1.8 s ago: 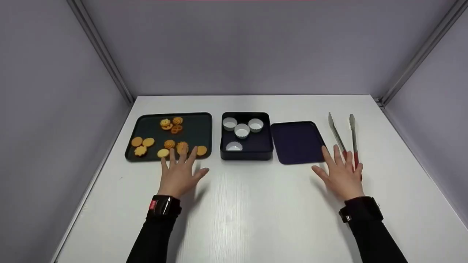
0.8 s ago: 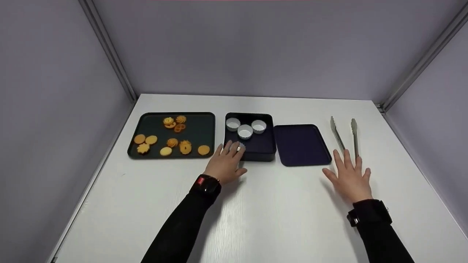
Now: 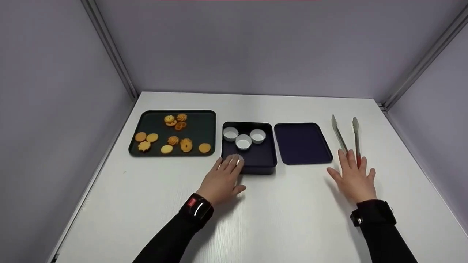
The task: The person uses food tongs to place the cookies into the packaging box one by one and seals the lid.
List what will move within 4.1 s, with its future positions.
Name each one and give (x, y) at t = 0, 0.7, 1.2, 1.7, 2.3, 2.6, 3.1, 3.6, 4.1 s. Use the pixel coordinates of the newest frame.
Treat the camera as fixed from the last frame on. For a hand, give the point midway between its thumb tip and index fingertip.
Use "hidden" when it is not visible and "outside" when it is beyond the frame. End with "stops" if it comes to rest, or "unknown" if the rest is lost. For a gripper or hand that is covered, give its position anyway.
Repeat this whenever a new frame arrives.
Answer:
dark square packaging box: (249, 148) (246, 161) (245, 168) (243, 174) (242, 185) (243, 188) (246, 193) stops
red-handled metal tongs: (351, 147) (351, 147) (353, 148) (355, 142) (358, 129) (353, 134) (320, 133) (286, 132) (255, 143)
white paper baking cup: (244, 142) (240, 155) (239, 161) (238, 167) (237, 177) (238, 180) (241, 185) stops
left hand: (243, 174) (240, 192) unknown
right hand: (334, 159) (347, 168) (352, 167) (359, 156) (373, 145) (368, 148) (340, 147) (308, 146) (276, 150)

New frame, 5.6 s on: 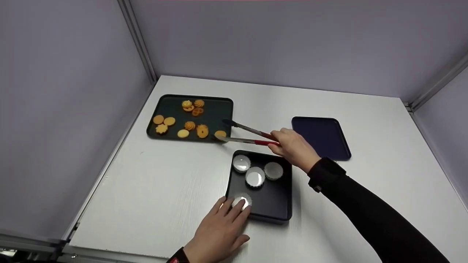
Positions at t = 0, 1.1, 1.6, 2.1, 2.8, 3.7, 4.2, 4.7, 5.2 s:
red-handled metal tongs: (254, 137) (243, 135) (239, 135) (236, 135) (238, 135) (245, 133) (278, 139) (315, 160) (328, 176)
golden ring-shaped cookie: (203, 129) (203, 129) (203, 129) (200, 130) (200, 130) (207, 127) (233, 127) (263, 148) (276, 169)
left hand: (248, 222) (248, 222) (249, 223) (234, 187) (231, 182) stops
right hand: (269, 142) (256, 140) (252, 141) (251, 141) (251, 139) (261, 138) (303, 148) (347, 170) (358, 183)

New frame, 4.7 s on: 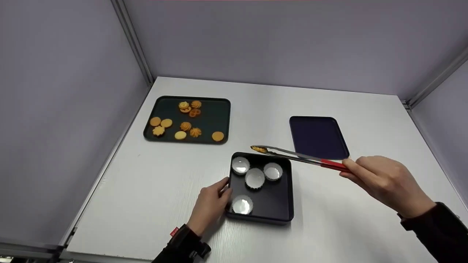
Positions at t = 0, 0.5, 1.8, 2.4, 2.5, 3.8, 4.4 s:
red-handled metal tongs: (311, 160) (324, 176) (324, 173) (325, 171) (325, 171) (291, 137) (267, 134)
golden ring-shaped cookie: (259, 149) (273, 169) (271, 171) stops
right hand: (343, 170) (354, 182) (352, 176) (355, 174) (356, 174) (316, 148) (285, 141)

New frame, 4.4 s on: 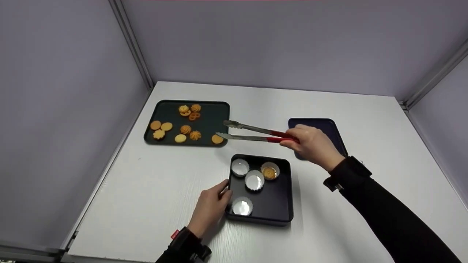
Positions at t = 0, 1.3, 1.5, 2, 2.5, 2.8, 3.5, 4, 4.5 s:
red-handled metal tongs: (265, 135) (250, 136) (249, 136) (253, 138) (258, 138) (267, 142) (292, 163) (292, 170) (286, 169)
flat round cookie: (217, 139) (216, 137) (217, 138) (220, 138) (221, 136) (225, 136) (243, 155) (245, 166) (242, 166)
right hand: (283, 142) (263, 140) (263, 141) (268, 142) (275, 142) (287, 146) (318, 169) (316, 174) (308, 170)

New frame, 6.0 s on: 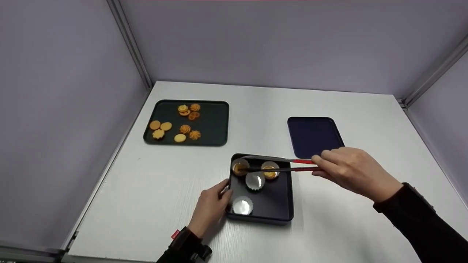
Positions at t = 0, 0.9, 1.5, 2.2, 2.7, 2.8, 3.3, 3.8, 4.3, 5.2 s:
red-handled metal tongs: (289, 165) (285, 146) (261, 134) (237, 133) (227, 134) (227, 134) (233, 134) (242, 134) (276, 140) (311, 174)
golden ridged swirl cookie: (195, 135) (195, 135) (195, 135) (195, 135) (195, 135) (195, 135) (201, 132) (206, 130) (228, 132) (258, 174)
right hand: (314, 165) (308, 154) (279, 142) (250, 138) (240, 139) (240, 139) (245, 138) (256, 138) (298, 147) (342, 180)

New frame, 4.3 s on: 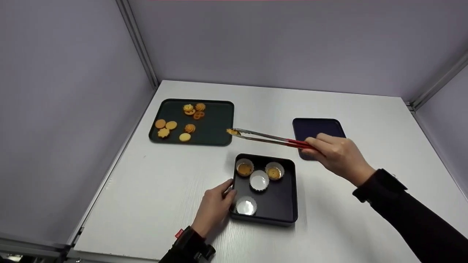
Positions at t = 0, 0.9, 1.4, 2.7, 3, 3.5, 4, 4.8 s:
red-handled metal tongs: (282, 141) (316, 176) (312, 177) (310, 178) (311, 179) (312, 182) stops
golden ridged swirl cookie: (233, 132) (263, 175) (262, 178) (260, 179) (261, 183) (262, 187) stops
white paper baking cup: (259, 180) (259, 180) (259, 180) (259, 182) (262, 189) (262, 194) (263, 191) (265, 188)
right hand: (303, 149) (348, 182) (341, 183) (337, 181) (338, 182) (339, 184) (340, 185) (341, 188)

